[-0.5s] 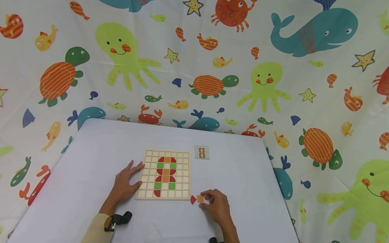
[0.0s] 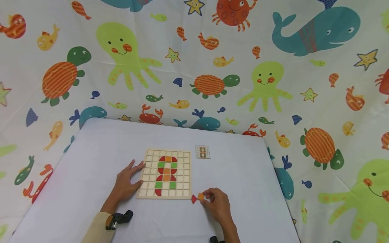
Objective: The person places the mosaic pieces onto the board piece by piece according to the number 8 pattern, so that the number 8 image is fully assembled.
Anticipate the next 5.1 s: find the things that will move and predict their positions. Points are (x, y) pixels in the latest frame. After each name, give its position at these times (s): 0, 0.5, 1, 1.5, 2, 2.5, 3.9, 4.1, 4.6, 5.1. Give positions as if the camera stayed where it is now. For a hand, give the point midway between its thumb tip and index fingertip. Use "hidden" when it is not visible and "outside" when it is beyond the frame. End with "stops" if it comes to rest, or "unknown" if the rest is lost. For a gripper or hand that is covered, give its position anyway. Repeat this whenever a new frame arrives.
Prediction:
orange square mosaic tile: (201, 196) (186, 193) (168, 192) (167, 192) stops
red quarter-circle mosaic tile: (194, 199) (194, 199) (194, 199) (194, 199) (194, 199) hidden (193, 194) (192, 192) (186, 191) (184, 191)
right hand: (198, 199) (184, 194) (166, 194) (164, 192) (163, 192) (183, 192) (189, 196) (188, 194) (182, 191) (181, 191)

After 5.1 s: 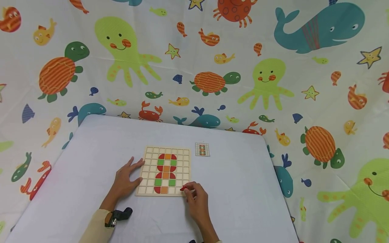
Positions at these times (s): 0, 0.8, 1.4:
red quarter-circle mosaic tile: (183, 188) (171, 192) (171, 191)
right hand: (180, 189) (167, 192) (166, 189)

